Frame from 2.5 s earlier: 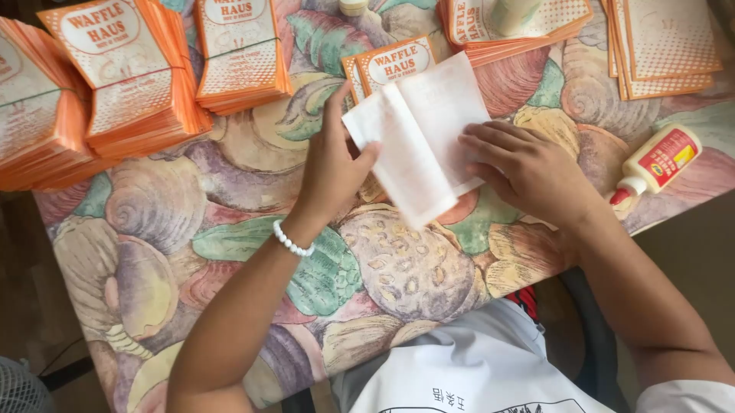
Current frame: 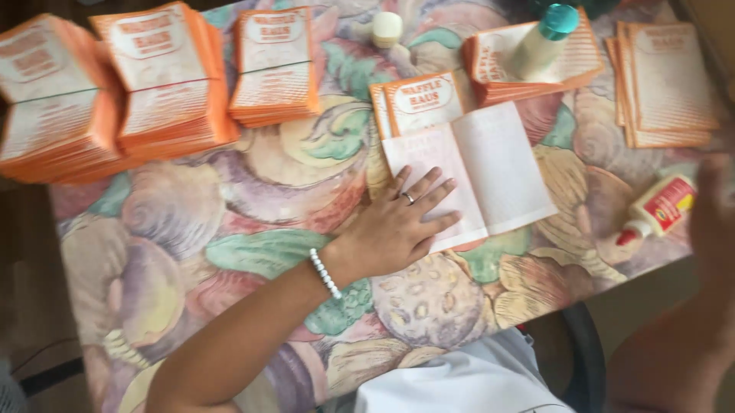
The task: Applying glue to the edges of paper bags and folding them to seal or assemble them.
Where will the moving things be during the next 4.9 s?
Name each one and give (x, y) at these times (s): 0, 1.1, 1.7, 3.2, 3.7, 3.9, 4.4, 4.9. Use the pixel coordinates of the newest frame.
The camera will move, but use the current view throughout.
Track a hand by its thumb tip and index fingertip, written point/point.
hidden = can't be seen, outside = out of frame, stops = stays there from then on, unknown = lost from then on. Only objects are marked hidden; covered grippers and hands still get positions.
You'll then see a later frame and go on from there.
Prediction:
orange and white Waffle Haus paper bag: (469, 178) (473, 193) (481, 177) (483, 171) stops
white glue bottle with red nozzle: (663, 206) outside (593, 236) (552, 238) (567, 232) (530, 246) (531, 252) (552, 241)
left hand: (435, 237)/(461, 215) (446, 246)/(469, 213) (449, 241)/(474, 212) stops
right hand: (696, 177)/(707, 188) (734, 231)/(708, 263) (598, 244)/(615, 227) (522, 226)/(539, 231) (533, 217)/(553, 228) (503, 232)/(522, 237) (503, 235)/(574, 205) (522, 224)/(538, 233)

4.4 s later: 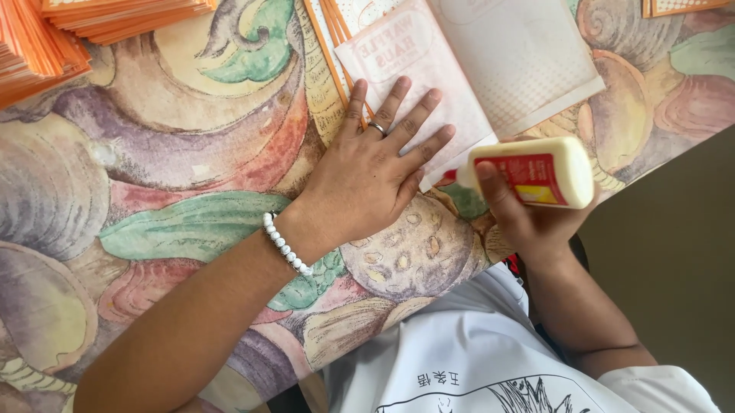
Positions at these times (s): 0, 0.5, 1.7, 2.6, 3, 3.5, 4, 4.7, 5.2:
orange and white Waffle Haus paper bag: (465, 71) (466, 70) (465, 73) (456, 87) (486, 88) (482, 86) (478, 69) (478, 69) (472, 73)
white glue bottle with red nozzle: (528, 173) (557, 155) (572, 149) (684, 98) outside outside (605, 176) (568, 184) (575, 175)
left hand: (429, 174)/(456, 125) (428, 176)/(459, 126) (427, 173)/(457, 126) (453, 178)/(466, 139) (469, 175)/(477, 128) (437, 169)/(473, 144) (462, 164)/(495, 128) (465, 180)/(488, 137) (457, 181)/(488, 138)
right hand: (494, 156)/(584, 105) (517, 139)/(536, 148) (524, 139)/(566, 132) (667, 93)/(648, 89) (712, 87)/(675, 93) (694, 95)/(676, 92) (529, 170)/(548, 154) (516, 170)/(535, 159) (527, 161)/(549, 148)

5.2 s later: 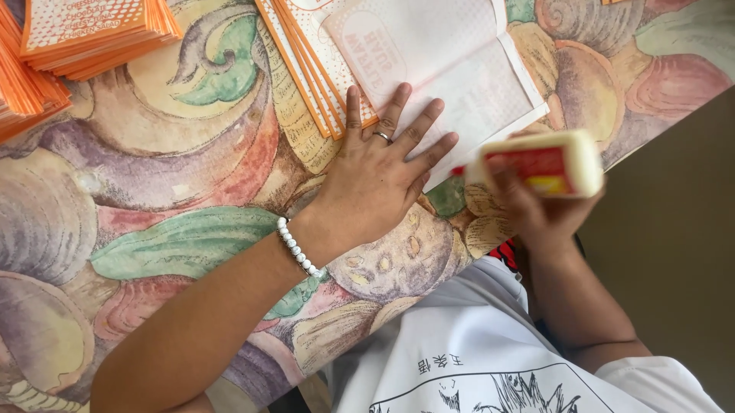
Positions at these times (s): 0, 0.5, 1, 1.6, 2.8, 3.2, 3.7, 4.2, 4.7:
orange and white Waffle Haus paper bag: (436, 73) (437, 71) (438, 71) (441, 70) (453, 92) (441, 164) (426, 191) (447, 86) (460, 66)
white glue bottle with red nozzle: (535, 165) (602, 130) (647, 103) (641, 107) outside stops
left hand: (433, 180)/(459, 136) (433, 179)/(461, 134) (430, 179)/(460, 133) (429, 177)/(461, 134) (410, 174)/(423, 160) (382, 60)/(403, 91) (407, 140)/(431, 156) (386, 100)/(391, 102) (393, 72)/(395, 38)
right hand: (499, 155)/(520, 140) (556, 119)/(576, 115) (591, 96)/(609, 102) (590, 94)/(606, 96) (483, 85)/(497, 28) (471, 120)/(476, 37) (473, 146)/(449, 78) (498, 48)/outside (486, 65)/outside

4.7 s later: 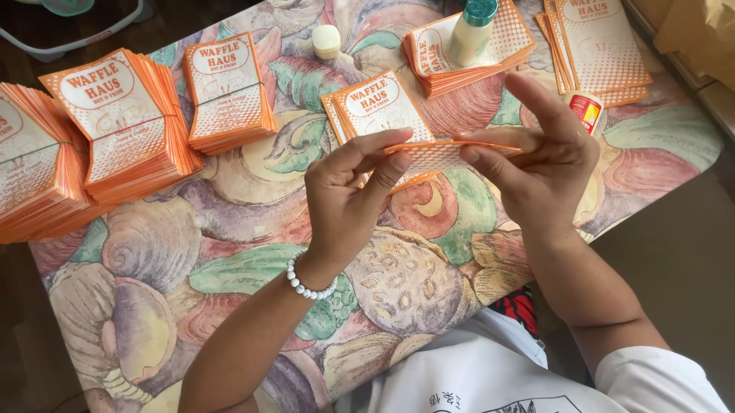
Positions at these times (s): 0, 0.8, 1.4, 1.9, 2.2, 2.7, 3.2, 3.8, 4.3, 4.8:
orange and white Waffle Haus paper bag: (446, 156) (425, 178) (453, 179) (451, 173) (449, 169) (460, 176) (477, 227) (466, 226) (466, 228) (487, 233)
left hand: (405, 159)/(407, 142) (385, 166)/(387, 155) (403, 168)/(378, 195) (384, 159)/(378, 145) (379, 153)/(375, 148) (382, 159)/(383, 158) (428, 265)/(431, 230) (436, 287)/(433, 238) (437, 287)/(435, 239) (460, 335)/(467, 276)
right hand: (464, 156)/(514, 81) (472, 162)/(479, 134) (493, 184)/(507, 96) (490, 168)/(526, 96) (509, 147)/(564, 83) (523, 138)/(558, 87) (492, 178)/(488, 167) (482, 193)/(482, 198) (499, 187)/(496, 188) (502, 284)/(538, 228)

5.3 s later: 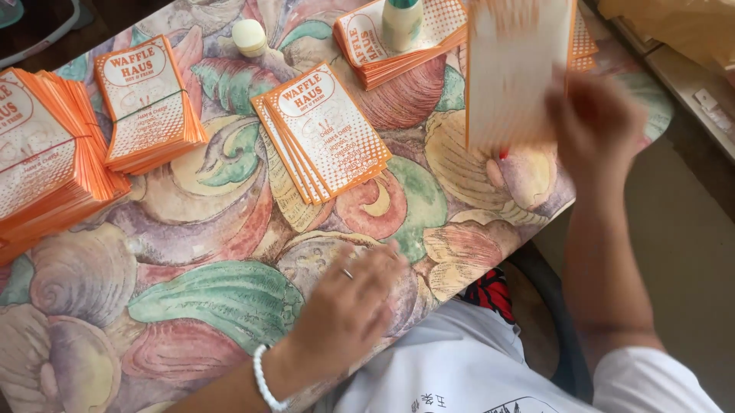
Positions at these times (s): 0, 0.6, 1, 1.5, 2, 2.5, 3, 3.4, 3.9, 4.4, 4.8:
orange and white Waffle Haus paper bag: (519, 67) (499, 63) stops
white glue bottle with red nozzle: (505, 150) (505, 150) (505, 150) (505, 150) (505, 150) (468, 114) (368, 275) (404, 224) (343, 234) (335, 237) (325, 224)
orange and white Waffle Haus paper bag: (328, 128) (329, 128) (378, 90) (369, 157) (379, 162) (376, 156) (375, 151) (375, 153) (369, 155) stops
left hand: (393, 304)/(404, 262) (344, 231)/(344, 189) (341, 229)/(337, 178) (348, 215)/(355, 199) (362, 229)/(355, 210) (365, 226)/(377, 190) (369, 225)/(377, 188) stops
right hand: (550, 95)/(549, 80) (377, 153)/(371, 113) (423, 115)/(430, 103) (369, 246)/(363, 179) (527, 111)/(568, 95) (526, 98)/(535, 91) (408, 271)/(398, 258) (452, 224)/(476, 203) (393, 234)/(412, 226) (408, 215)/(428, 223) (438, 186)/(467, 198)

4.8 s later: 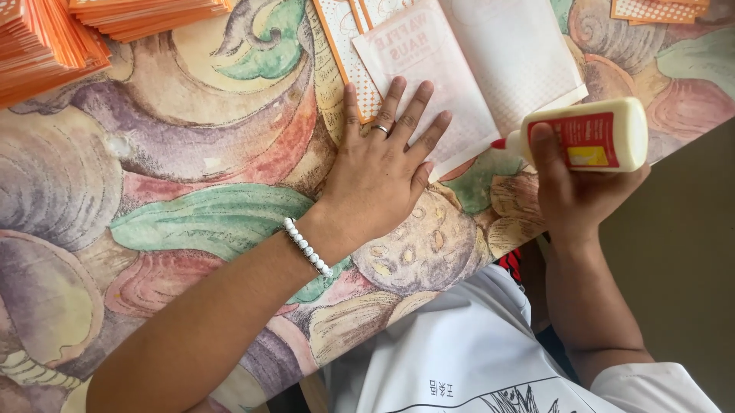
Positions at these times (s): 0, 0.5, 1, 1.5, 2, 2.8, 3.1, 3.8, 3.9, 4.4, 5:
white glue bottle with red nozzle: (580, 138) (590, 126) (571, 135) (628, 99) (640, 92) (721, 99) (718, 109) (569, 172) (589, 159) (599, 144) (616, 136)
orange and white Waffle Haus paper bag: (471, 69) (471, 70) (470, 67) (474, 66) (480, 64) (459, 89) (461, 84) (462, 79) stops
left hand: (435, 166)/(452, 113) (435, 166)/(453, 112) (436, 165)/(451, 114) (435, 175)/(471, 128) (434, 149)/(427, 133) (470, 158)/(464, 130) (456, 173)/(466, 156) (456, 179)/(476, 144) (449, 185)/(476, 144) stops
right hand: (536, 126)/(570, 146) (544, 114)/(577, 130) (529, 123)/(557, 146) (600, 96)/(607, 93) (617, 88)/(605, 98) (708, 89)/(677, 98) (688, 112)/(677, 100) (523, 163)/(545, 149) (539, 150)/(561, 136) (553, 135)/(572, 142) (573, 125)/(592, 130)

